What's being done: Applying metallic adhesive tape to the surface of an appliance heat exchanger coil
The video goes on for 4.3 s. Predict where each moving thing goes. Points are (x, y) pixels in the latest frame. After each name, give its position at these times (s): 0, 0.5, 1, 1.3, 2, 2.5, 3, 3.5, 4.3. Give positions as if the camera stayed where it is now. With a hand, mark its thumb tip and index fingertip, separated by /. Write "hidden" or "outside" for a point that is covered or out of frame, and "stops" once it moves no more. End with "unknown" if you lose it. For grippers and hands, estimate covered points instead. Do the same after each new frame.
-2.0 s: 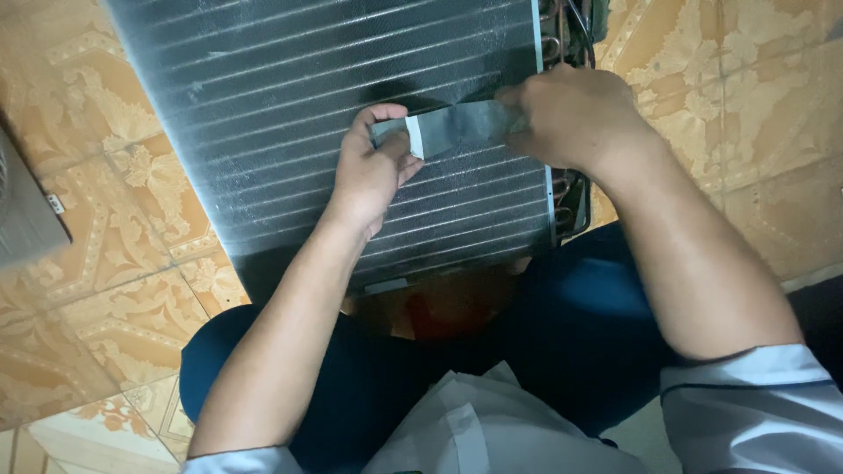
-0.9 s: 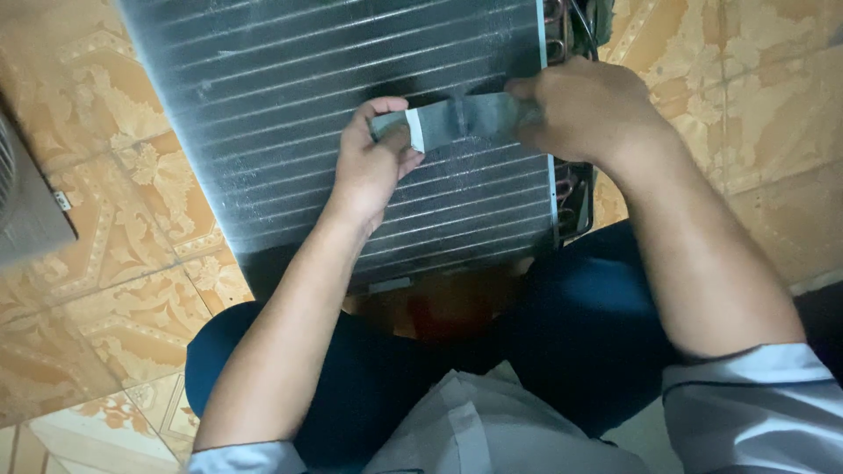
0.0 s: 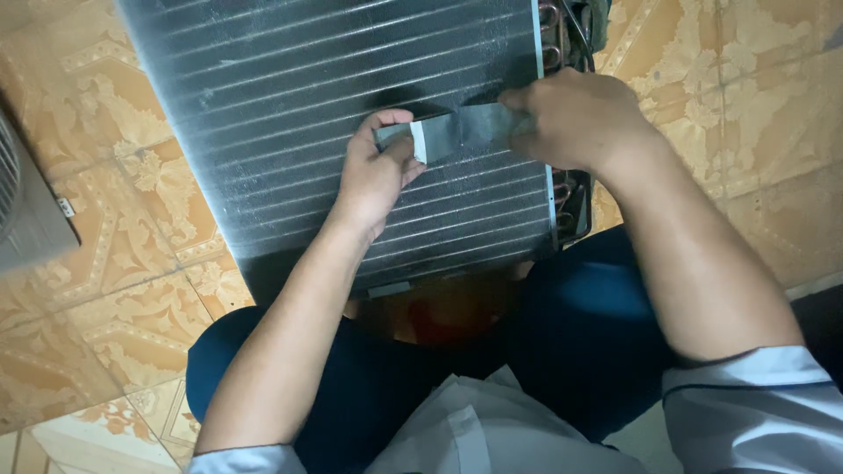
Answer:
right hand: (529, 146)/(512, 103) (527, 145)/(511, 103) (527, 147)/(513, 116) (530, 143)/(512, 113) (530, 143)/(512, 113) (531, 140)/(513, 110) (533, 140)/(512, 99) (536, 138)/(515, 106) (519, 139)/(520, 123)

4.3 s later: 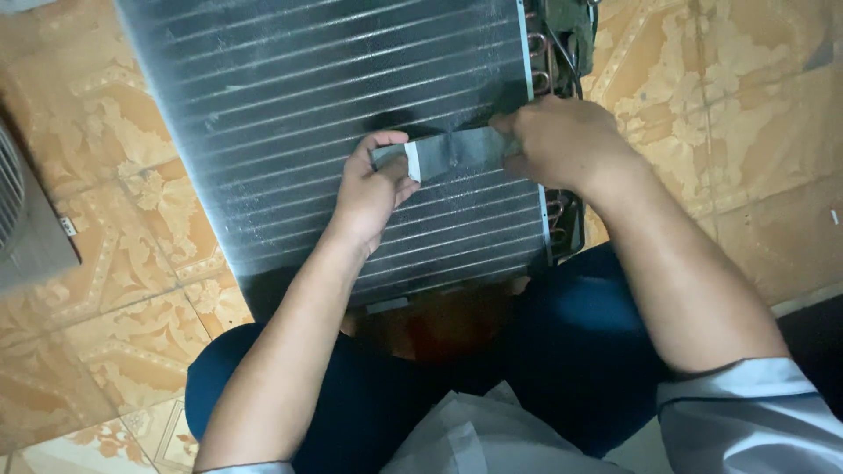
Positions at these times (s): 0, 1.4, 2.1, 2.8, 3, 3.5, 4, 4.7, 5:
right hand: (511, 159)/(512, 144) (525, 145)/(531, 157) (524, 156)/(504, 134) (513, 149)/(513, 137) (518, 160)/(501, 124) (520, 157)/(506, 135) (518, 151)/(509, 137) (511, 153)/(508, 134) (507, 158)/(527, 155)

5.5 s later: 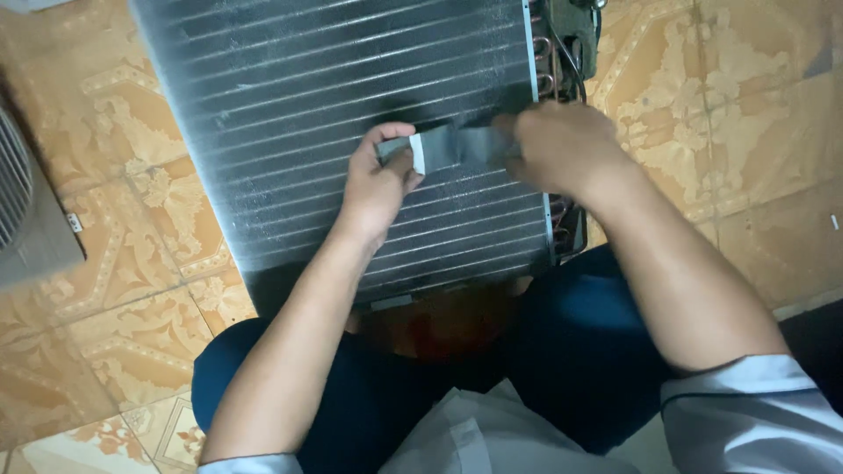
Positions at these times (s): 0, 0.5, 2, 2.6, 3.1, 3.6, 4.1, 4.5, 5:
right hand: (522, 166)/(509, 142) (523, 154)/(506, 126) (509, 149)/(519, 141) (508, 151)/(528, 145) (523, 151)/(505, 127) (522, 155)/(505, 128) (523, 151)/(505, 125) (521, 149)/(508, 126) (517, 154)/(500, 124)

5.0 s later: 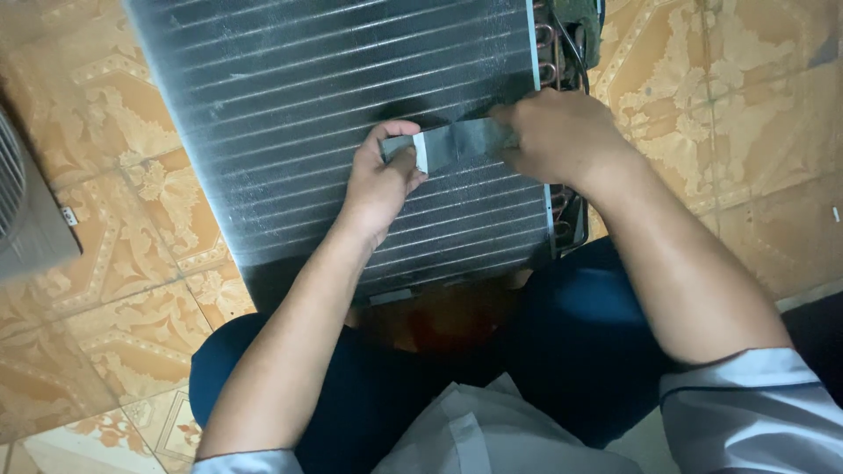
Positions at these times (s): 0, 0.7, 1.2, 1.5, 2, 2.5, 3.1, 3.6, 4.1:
left hand: (410, 151)/(419, 130) (408, 150)/(417, 127) (398, 144)/(404, 121) (404, 146)/(411, 126) (407, 149)/(413, 129) (404, 149)/(411, 129) (403, 147)/(407, 125) (402, 152)/(407, 127) (404, 154)/(410, 132)
right hand: (520, 154)/(502, 123) (514, 149)/(521, 140) (524, 147)/(509, 108) (528, 150)/(506, 118) (526, 148)/(505, 120) (528, 152)/(507, 123) (529, 149)/(509, 121) (520, 148)/(536, 149) (518, 151)/(492, 94)

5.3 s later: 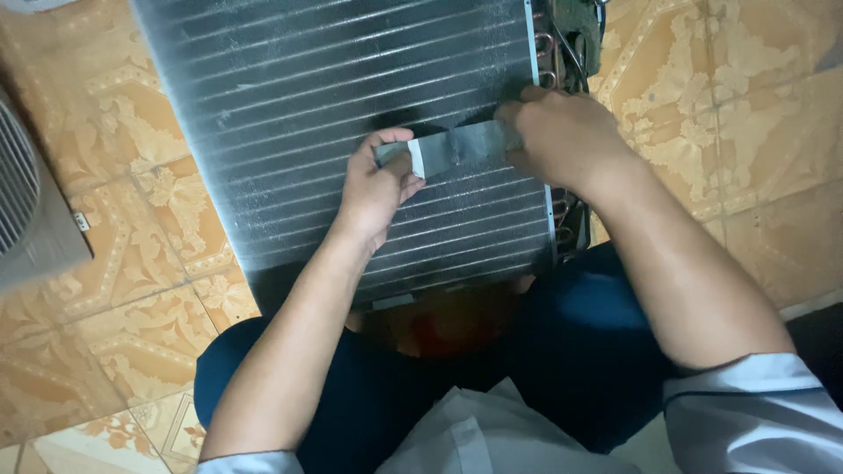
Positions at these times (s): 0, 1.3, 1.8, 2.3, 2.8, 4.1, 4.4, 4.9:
gray metal strip with white band: (415, 155) (416, 156) (416, 158) (415, 154) (418, 156) (409, 145) (414, 147) (400, 141)
plain gray metal strip: (489, 141) (487, 138) (488, 141) (505, 117) (495, 58) (499, 147) (500, 148) (505, 144)
left hand: (407, 156)/(412, 134) (408, 157)/(414, 135) (406, 159)/(412, 137) (407, 154)/(406, 131) (409, 157)/(410, 134) (399, 147)/(400, 122) (404, 148)/(403, 123) (388, 146)/(388, 119)
right hand: (524, 156)/(510, 123) (524, 152)/(508, 125) (522, 151)/(511, 128) (541, 126)/(526, 101) (519, 99)/(529, 52) (534, 160)/(512, 134) (527, 159)/(511, 134) (535, 155)/(523, 133)

